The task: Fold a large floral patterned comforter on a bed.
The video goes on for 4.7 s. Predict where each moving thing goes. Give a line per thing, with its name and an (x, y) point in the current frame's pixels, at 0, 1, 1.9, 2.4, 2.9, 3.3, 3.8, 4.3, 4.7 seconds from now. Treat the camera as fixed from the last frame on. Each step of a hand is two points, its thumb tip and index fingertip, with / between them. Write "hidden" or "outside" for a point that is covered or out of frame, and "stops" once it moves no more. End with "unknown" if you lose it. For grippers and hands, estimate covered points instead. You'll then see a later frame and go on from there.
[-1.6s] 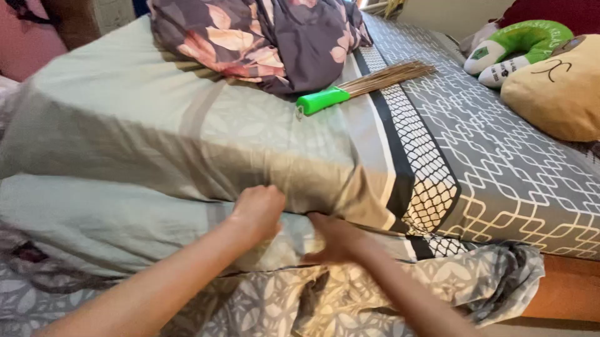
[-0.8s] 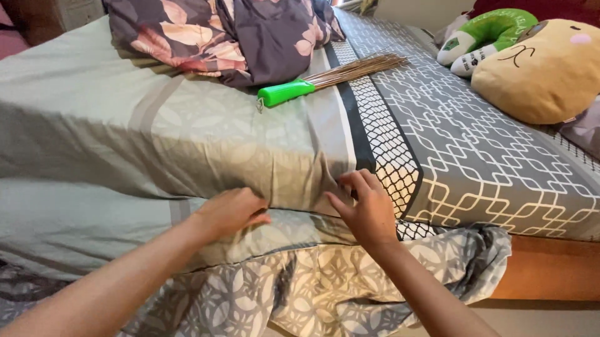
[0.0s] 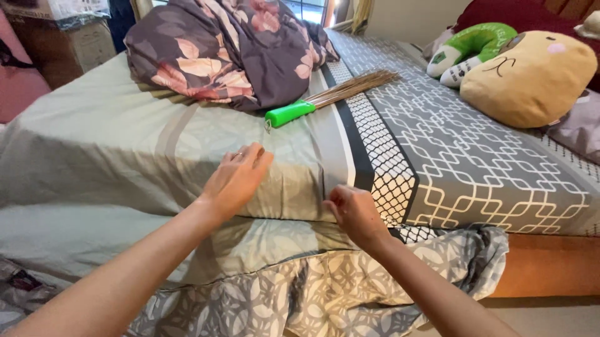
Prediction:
gray patterned bed sheet with ruffled edge: (291, 178) (331, 193) (358, 207) (368, 212) (369, 210) (379, 200) (386, 204) (378, 202) (384, 210)
left hand: (256, 173)/(264, 162) (347, 286)/(339, 245) (410, 293)/(403, 249) (433, 302)/(398, 263) (429, 315)/(415, 257) (497, 295)/(487, 250) (468, 275)/(459, 239) (477, 265)/(460, 237) (442, 273)/(448, 249)
right hand: (326, 203)/(331, 204) (362, 269)/(368, 242) (434, 296)/(426, 253) (454, 297)/(445, 253) (494, 263)/(514, 255) (473, 254)/(465, 244) (491, 285)/(472, 236) (469, 274)/(457, 239) (479, 298)/(482, 257)

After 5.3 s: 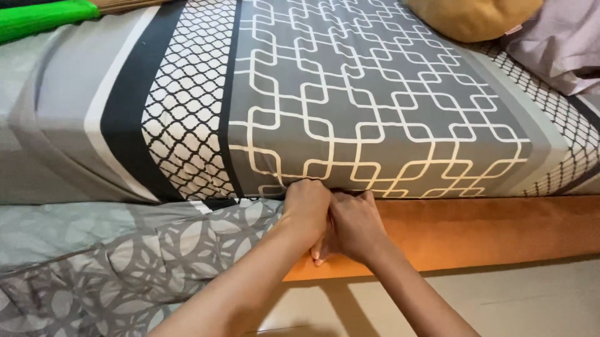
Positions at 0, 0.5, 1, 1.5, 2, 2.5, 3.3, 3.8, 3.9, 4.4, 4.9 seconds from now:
gray patterned bed sheet with ruffled edge: (216, 150) (191, 123) (172, 127) (169, 136) (170, 106) (175, 116) (182, 131) (198, 122) (194, 121) (176, 130) (119, 113)
left hand: (311, 241)/(315, 211) (259, 225)/(270, 199) (225, 200)/(220, 177) (248, 182)/(219, 203) (198, 185)/(213, 171) (232, 174)/(237, 159) (248, 238)/(247, 205) (263, 251)/(261, 182) (263, 248)/(269, 186) (266, 244)/(253, 186) (97, 213)/(105, 187)
right hand: (318, 255)/(325, 208) (315, 235)/(325, 172) (267, 237)/(269, 179) (250, 198)/(270, 200) (240, 173)/(259, 182) (266, 218)/(265, 186) (248, 238)/(257, 174) (257, 241)/(270, 185) (269, 238)/(283, 189) (270, 234)/(295, 191) (250, 246)/(218, 215)

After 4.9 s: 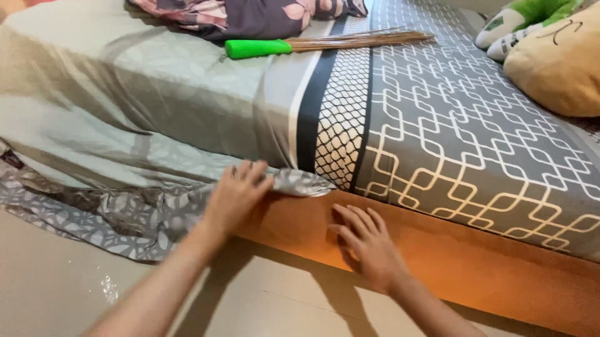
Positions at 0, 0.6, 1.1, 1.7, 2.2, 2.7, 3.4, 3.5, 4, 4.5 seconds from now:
gray patterned bed sheet with ruffled edge: (295, 136) (301, 137) (292, 152) (308, 150) (307, 142) (306, 140) (272, 129) (274, 130) (271, 128) (280, 132)
left hand: (257, 192)/(269, 177) (265, 226)/(294, 181) (268, 240)/(289, 195) (274, 243)/(299, 206) (305, 222)/(310, 197) (292, 222)/(303, 202) (244, 196)/(249, 158) (249, 187)/(257, 169) (230, 166)/(235, 161) (242, 192)/(259, 164)
right hand: (343, 254)/(331, 219) (305, 237)/(302, 183) (279, 237)/(299, 195) (290, 250)/(330, 205) (295, 231)/(326, 199) (293, 228)/(318, 197) (264, 194)/(257, 157) (262, 188)/(256, 151) (271, 207)/(269, 173) (256, 227)/(266, 167)

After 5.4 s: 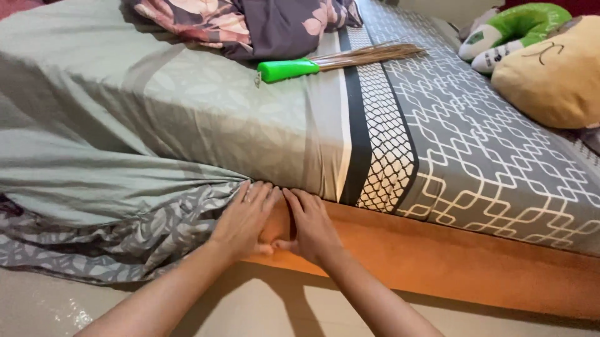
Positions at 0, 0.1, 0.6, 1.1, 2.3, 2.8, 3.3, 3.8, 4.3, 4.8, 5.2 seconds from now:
gray patterned bed sheet with ruffled edge: (300, 150) (304, 146) (287, 156) (287, 149) (268, 146) (259, 143) (259, 151) (264, 158) (252, 153) (260, 160) (248, 157)
left hand: (270, 252)/(278, 183) (259, 235)/(278, 184) (253, 241)/(261, 201) (206, 200)/(209, 169) unknown
right hand: (275, 242)/(285, 189) (277, 246)/(287, 186) (262, 241)/(277, 209) (275, 240)/(288, 191) (243, 254)/(247, 192) (239, 247)/(253, 190) (247, 260)/(258, 194) (245, 256)/(254, 203) (224, 256)/(248, 202) (239, 267)/(270, 213) (229, 264)/(258, 204)

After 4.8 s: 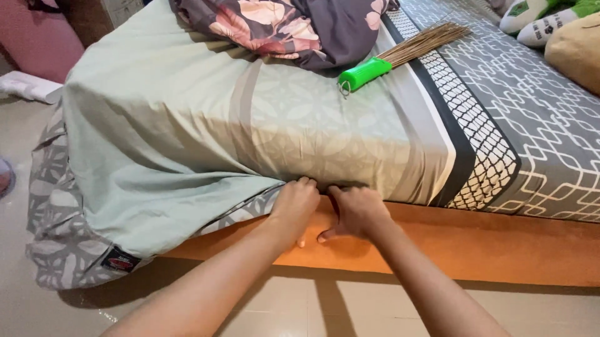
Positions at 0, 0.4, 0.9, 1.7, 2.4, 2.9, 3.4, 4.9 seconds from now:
gray patterned bed sheet with ruffled edge: (323, 145) (322, 144) (334, 144) (312, 154) (307, 158) (310, 152) (311, 153) (283, 151)
left hand: (299, 239)/(306, 199) (282, 209)/(289, 185) (262, 185)/(267, 180) (265, 238)/(262, 197) (272, 262)/(264, 209) (220, 247)/(227, 192) (216, 248)/(214, 198) (169, 206)/(184, 189)
right hand: (323, 246)/(337, 195) (311, 244)/(327, 187) (279, 257)/(281, 190) (270, 228)/(274, 201) (263, 224)/(272, 198) (275, 269)/(259, 211) (247, 267)/(240, 196) (187, 248)/(197, 187)

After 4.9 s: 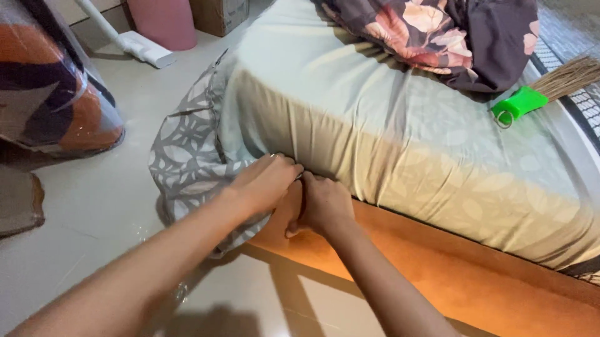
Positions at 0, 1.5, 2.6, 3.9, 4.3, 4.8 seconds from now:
gray patterned bed sheet with ruffled edge: (403, 164) (380, 159) (355, 182) (347, 182) (361, 180) (348, 168)
left hand: (279, 190)/(293, 178) (247, 173)/(256, 170) (188, 257)/(216, 191) (185, 264)/(190, 197) (130, 228)/(123, 200) (149, 166)/(156, 170)
right hand: (288, 234)/(304, 179) (269, 243)/(272, 181) (198, 241)/(222, 187) (189, 208)/(209, 193) (171, 217)/(171, 190) (142, 213)/(146, 167)

